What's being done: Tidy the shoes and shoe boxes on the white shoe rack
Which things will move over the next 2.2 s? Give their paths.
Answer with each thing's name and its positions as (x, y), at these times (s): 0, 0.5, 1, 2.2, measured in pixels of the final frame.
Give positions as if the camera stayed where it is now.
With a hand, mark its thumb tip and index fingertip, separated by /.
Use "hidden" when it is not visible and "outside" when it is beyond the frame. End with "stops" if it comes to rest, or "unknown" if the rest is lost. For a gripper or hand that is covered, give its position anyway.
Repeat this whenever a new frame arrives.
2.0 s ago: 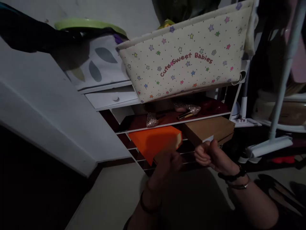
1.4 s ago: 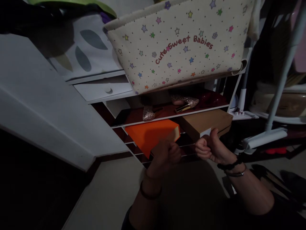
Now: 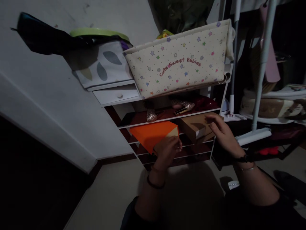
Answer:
brown cardboard shoe box: (198, 127) (201, 125) (199, 129) (223, 153)
left hand: (180, 137)/(180, 142) (186, 138)/(191, 140) (178, 141)/(186, 143) (185, 147)/(193, 146)
right hand: (210, 123)/(206, 117) (205, 133)/(205, 122) (200, 149)/(194, 132) (241, 177)/(265, 161)

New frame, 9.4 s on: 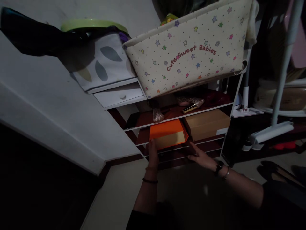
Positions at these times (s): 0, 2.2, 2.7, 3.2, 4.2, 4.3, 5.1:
glittery high-heeled shoe: (158, 114) (158, 107) stops
glittery high-heeled shoe: (193, 103) (177, 101) (172, 103) stops
left hand: (152, 138)/(156, 136) (167, 112)/(155, 107) (162, 114)/(155, 104) unknown
right hand: (188, 156)/(188, 142) (174, 110)/(177, 99) (169, 112)/(174, 99) (168, 112)/(173, 100) stops

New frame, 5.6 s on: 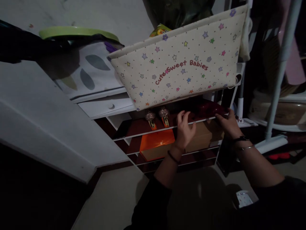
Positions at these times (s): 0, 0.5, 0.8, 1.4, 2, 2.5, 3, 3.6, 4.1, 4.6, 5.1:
dark red shoe: (213, 110) (211, 107) (210, 104) (197, 107) (198, 107) stops
dark red shoe: (192, 115) (193, 108) (195, 106) (183, 110) (185, 110) stops
left hand: (193, 123)/(190, 112) (204, 117)/(201, 101) (199, 115)/(193, 101) (188, 113)/(179, 104) (191, 113)/(180, 103) (190, 119)/(177, 108) (197, 176)/(194, 170) (187, 163)/(178, 143) (183, 227)/(159, 151) (184, 225)/(166, 160) (188, 165)/(189, 176)

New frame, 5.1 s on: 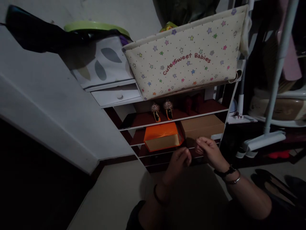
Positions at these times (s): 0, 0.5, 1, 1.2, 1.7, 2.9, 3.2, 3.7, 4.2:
brown cardboard shoe box: (202, 128) (202, 128) (202, 128) (202, 126) (205, 129) (224, 147) (217, 151) (209, 140) (194, 128)
left hand: (189, 149)/(189, 160) (195, 156)/(191, 154) (193, 145)/(189, 141) (191, 145)/(189, 142) (190, 149)/(191, 145) (177, 149)/(181, 149) (176, 150)/(178, 149) (173, 150)/(174, 149) (157, 151)/(158, 149)
right hand: (197, 141)/(198, 150) (191, 150)/(197, 159) (206, 137)/(206, 126) (204, 139)/(203, 126) (205, 143)/(199, 134) (259, 187)/(266, 170) (257, 172)/(249, 168) (242, 148)/(237, 149) (214, 142)/(223, 133)

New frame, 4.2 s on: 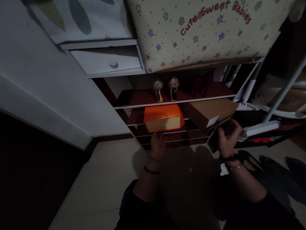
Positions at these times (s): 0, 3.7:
right hand: (216, 127)/(227, 118) (178, 93)/(175, 79)

